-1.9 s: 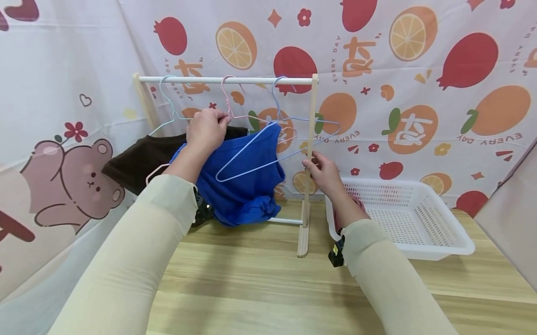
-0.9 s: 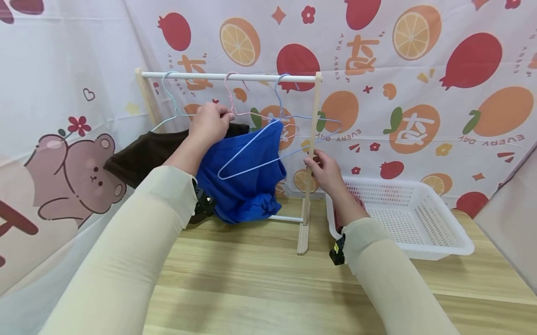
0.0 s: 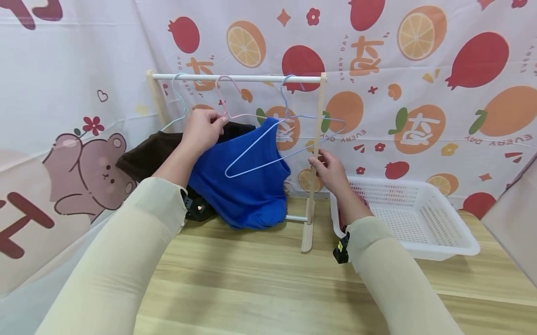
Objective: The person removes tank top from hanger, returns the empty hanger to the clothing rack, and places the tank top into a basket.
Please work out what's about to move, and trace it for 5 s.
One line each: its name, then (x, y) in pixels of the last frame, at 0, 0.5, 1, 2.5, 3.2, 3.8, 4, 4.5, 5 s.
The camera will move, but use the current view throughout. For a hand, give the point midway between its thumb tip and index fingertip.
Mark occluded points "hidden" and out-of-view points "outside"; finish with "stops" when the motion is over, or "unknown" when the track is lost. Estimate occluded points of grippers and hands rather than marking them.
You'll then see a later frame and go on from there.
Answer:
blue tank top: (243, 178) (235, 197) (229, 211) (231, 220) (248, 224) (259, 214) (259, 213) (262, 211) (265, 215)
pink hanger: (227, 130) (225, 162) (216, 181) (226, 195) (241, 197) (237, 194) (237, 193) (238, 189) (246, 187)
left hand: (212, 120) (209, 152) (199, 174) (213, 189) (226, 191) (220, 188) (219, 188) (219, 182) (228, 179)
right hand: (298, 154) (298, 154) (298, 153) (259, 201) (287, 200) (315, 184) (318, 182) (324, 177) (314, 182)

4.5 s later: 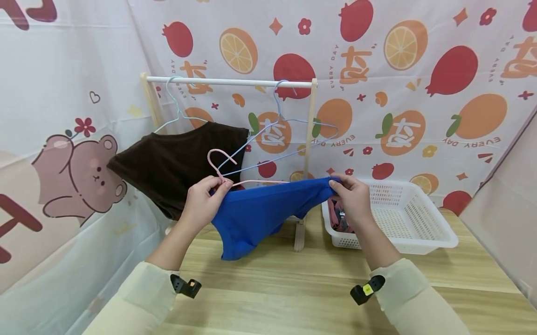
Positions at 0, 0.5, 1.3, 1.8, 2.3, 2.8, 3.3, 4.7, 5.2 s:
blue tank top: (258, 212) (261, 216) (263, 221) (257, 221) (257, 214) (259, 214) (256, 217) (261, 231) (262, 231)
pink hanger: (234, 191) (242, 189) (265, 186) (267, 178) (269, 171) (267, 165) (265, 161) (201, 140) (188, 159)
left hand: (215, 184) (224, 180) (243, 178) (240, 168) (238, 166) (234, 164) (231, 162) (156, 144) (153, 149)
right hand: (317, 177) (307, 182) (275, 190) (259, 200) (240, 212) (239, 213) (248, 211) (263, 223) (263, 228)

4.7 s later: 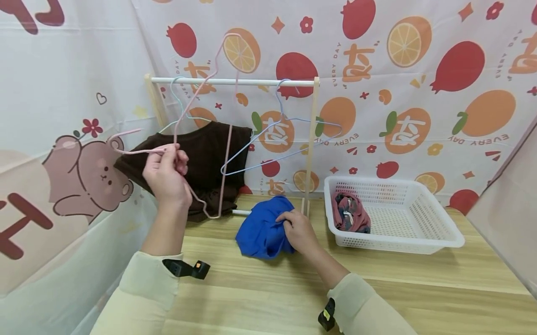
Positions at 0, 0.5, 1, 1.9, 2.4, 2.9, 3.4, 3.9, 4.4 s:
blue tank top: (264, 230) (265, 230) (265, 231) (268, 240) (266, 234) (280, 222) (281, 207) (281, 206) (286, 201)
pink hanger: (204, 140) (191, 159) (205, 139) (214, 141) stops
left hand: (159, 144) (157, 149) (183, 120) (208, 111) (216, 114) (267, 200) (278, 211) (280, 202) (253, 191)
right hand: (266, 222) (266, 227) (266, 233) (267, 244) (271, 227) (282, 195) (276, 181) (279, 182) (312, 188)

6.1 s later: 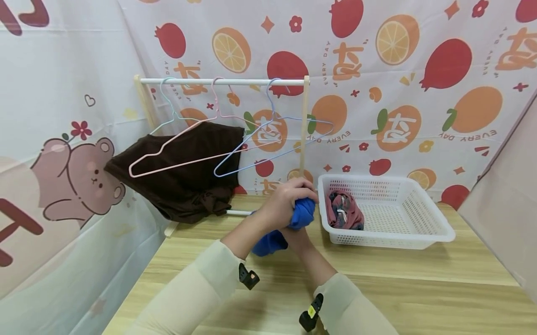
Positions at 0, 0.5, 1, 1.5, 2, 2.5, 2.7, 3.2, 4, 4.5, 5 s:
blue tank top: (287, 225) (285, 204) (296, 206) (293, 209) (304, 212) (316, 200) (329, 194) (372, 182) (366, 208) (366, 209) hidden
left hand: (299, 198) (255, 181) (268, 203) (277, 192) (297, 209) (309, 196) (318, 189) (348, 212) (351, 223) (351, 222) (311, 217)

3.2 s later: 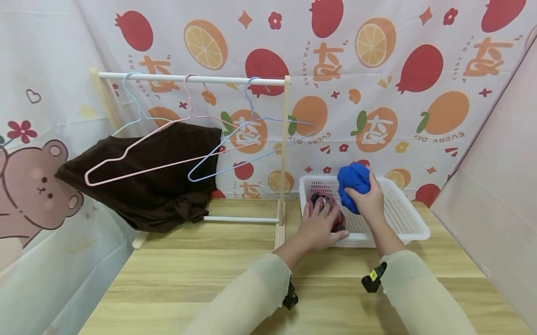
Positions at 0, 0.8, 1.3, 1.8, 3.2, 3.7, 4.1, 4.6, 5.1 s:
blue tank top: (353, 184) (347, 210) (347, 210) hidden (353, 212) stops
dark brown tank top: (147, 178) (147, 178) (147, 178) (147, 178) (147, 178) (147, 178) (151, 181) (137, 186) (140, 218)
mint green hanger: (143, 128) (143, 128) (143, 128) (143, 128) (143, 128) (143, 128) (139, 128) (109, 135) (118, 186)
left hand: (330, 215) (333, 226) (333, 225) (294, 222) (101, 120) (124, 118) (116, 117) (87, 130) (106, 187)
right hand: (342, 177) (329, 211) (327, 209) unknown

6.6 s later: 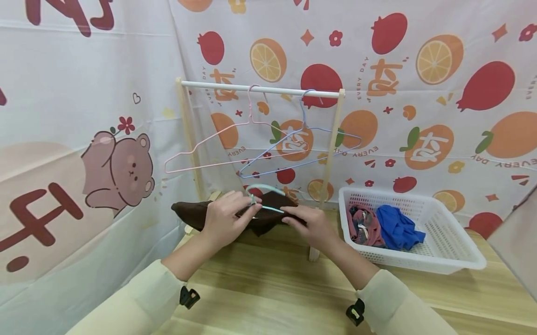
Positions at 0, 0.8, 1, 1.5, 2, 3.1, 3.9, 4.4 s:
dark brown tank top: (256, 214) (273, 216) (277, 213) (283, 209) (286, 212) (284, 229) (277, 234) (280, 231)
mint green hanger: (256, 206) (262, 193) (262, 189) (266, 185) (287, 184) (306, 177) (298, 134) (265, 126)
left hand: (246, 207) (245, 189) (244, 185) (244, 181) (262, 178) (277, 174) (252, 135) (224, 112)
right hand: (268, 216) (311, 201) (322, 192) (338, 186) (306, 195) (275, 206) (281, 210) (278, 217)

